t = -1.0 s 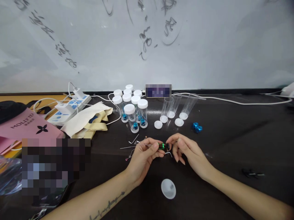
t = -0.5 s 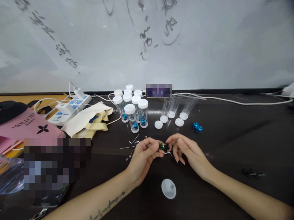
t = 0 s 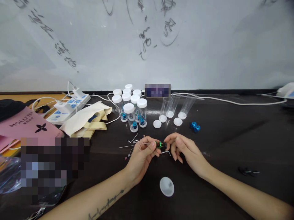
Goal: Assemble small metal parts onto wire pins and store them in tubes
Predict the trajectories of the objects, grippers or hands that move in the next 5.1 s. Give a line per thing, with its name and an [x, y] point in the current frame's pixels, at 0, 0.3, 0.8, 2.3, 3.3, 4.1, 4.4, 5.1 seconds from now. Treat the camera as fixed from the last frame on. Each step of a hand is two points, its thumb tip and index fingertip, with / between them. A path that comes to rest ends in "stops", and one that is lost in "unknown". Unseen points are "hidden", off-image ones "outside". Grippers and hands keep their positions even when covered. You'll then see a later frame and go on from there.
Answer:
right hand: [174, 138]/[165, 142] [175, 138]/[165, 142] [175, 138]/[164, 140] [166, 145]/[167, 153] [168, 142]/[164, 146] [169, 141]/[165, 146] [170, 140]/[166, 147] [171, 138]/[165, 145]

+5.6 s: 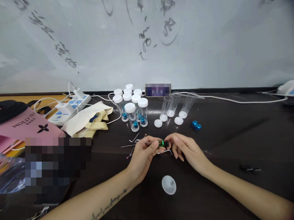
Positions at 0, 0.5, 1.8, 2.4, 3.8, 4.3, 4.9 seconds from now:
right hand: [172, 137]/[165, 142] [173, 136]/[165, 139] [173, 136]/[165, 140] [173, 136]/[165, 140] [178, 135]/[166, 141] [179, 135]/[167, 142] [166, 144]/[166, 144]

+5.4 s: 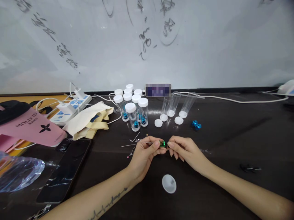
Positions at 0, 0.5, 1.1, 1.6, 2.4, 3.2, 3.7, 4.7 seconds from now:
right hand: [167, 142]/[172, 154] [167, 146]/[167, 145] [168, 146]/[167, 145] [169, 146]/[167, 144] [167, 147]/[167, 146] [168, 147]/[166, 142] stops

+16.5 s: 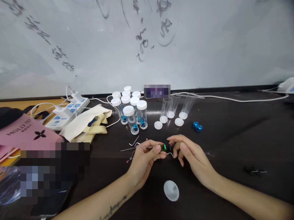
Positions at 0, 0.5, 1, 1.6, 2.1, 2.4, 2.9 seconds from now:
right hand: [179, 143]/[168, 141] [176, 143]/[167, 143] [169, 150]/[167, 150] [169, 149]/[168, 153] [169, 150]/[169, 154] [169, 151]/[167, 150] [168, 152]/[168, 149]

